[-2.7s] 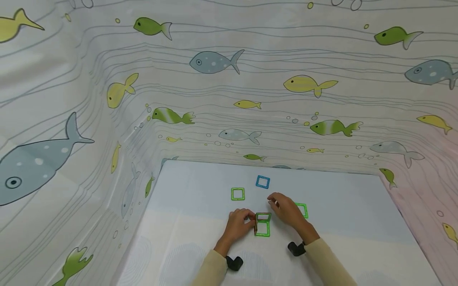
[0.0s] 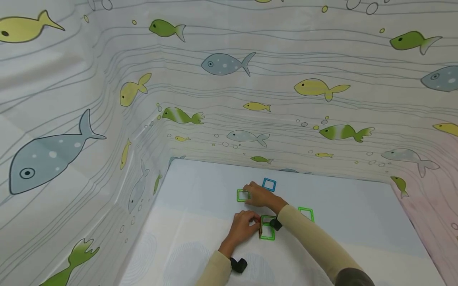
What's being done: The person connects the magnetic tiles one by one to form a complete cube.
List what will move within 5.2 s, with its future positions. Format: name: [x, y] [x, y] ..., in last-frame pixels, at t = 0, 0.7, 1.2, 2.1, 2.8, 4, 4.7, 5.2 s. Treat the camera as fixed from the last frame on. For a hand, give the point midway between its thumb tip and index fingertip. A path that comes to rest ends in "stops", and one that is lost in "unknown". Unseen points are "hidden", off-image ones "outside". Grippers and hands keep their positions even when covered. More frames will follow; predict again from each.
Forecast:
green square magnetic tile: [243, 195] [242, 197] [242, 197] [241, 196] [255, 189] [285, 215] [280, 222] [279, 222]
right hand: [240, 198] [238, 199] [238, 199] [239, 201] [252, 195] [279, 224] [274, 232] [272, 234]

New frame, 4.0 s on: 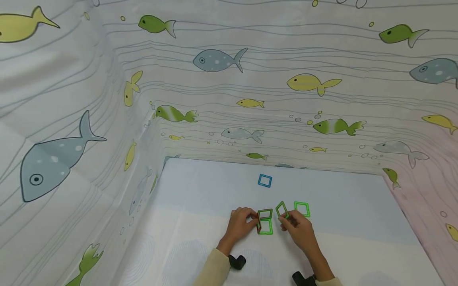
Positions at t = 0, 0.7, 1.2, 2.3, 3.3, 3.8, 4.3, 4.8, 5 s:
green square magnetic tile: [282, 211] [277, 217] [276, 218] [273, 224] [272, 219] [269, 218] [265, 219] stops
right hand: [277, 220] [272, 227] [270, 230] [267, 235] [267, 228] [267, 226] [263, 226] stops

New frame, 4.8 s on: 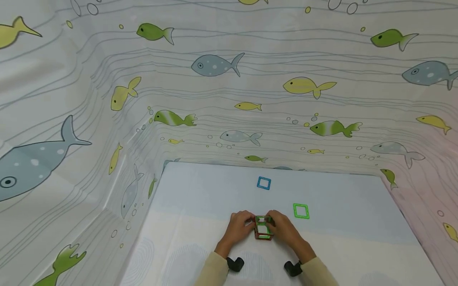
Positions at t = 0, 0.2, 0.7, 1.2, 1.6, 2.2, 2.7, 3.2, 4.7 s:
right hand: [262, 225] [262, 225] [261, 225] [261, 225] [262, 224] [270, 208] [269, 187] [264, 182] [264, 189]

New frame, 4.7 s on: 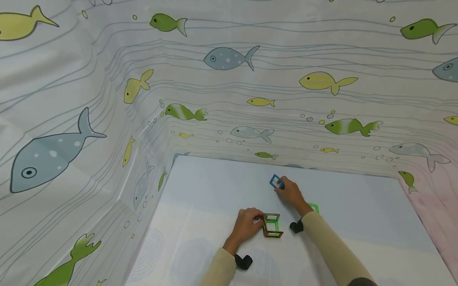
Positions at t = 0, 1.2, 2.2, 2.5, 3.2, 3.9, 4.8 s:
blue square magnetic tile: [276, 182] [292, 205] [291, 219] [290, 220] [287, 221] [284, 221] [283, 222]
right hand: [273, 187] [291, 210] [289, 227] [287, 229] [286, 230] stops

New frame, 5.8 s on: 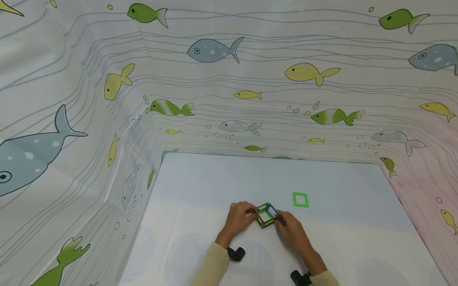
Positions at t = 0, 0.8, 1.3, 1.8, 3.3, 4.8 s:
blue square magnetic tile: [272, 211] [270, 208] [267, 208] [267, 208] [266, 207] [263, 203]
right hand: [273, 219] [272, 210] [271, 209] [269, 209] [272, 208] [300, 204]

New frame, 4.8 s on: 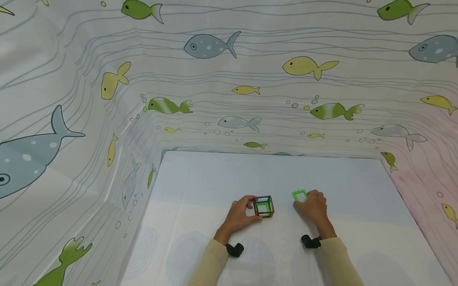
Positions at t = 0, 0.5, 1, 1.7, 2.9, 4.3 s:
green square magnetic tile: [301, 197] [299, 196] [290, 192] [275, 198] [265, 202] [265, 202]
right hand: [300, 200] [297, 197] [287, 194] [271, 200] [263, 203] [263, 204]

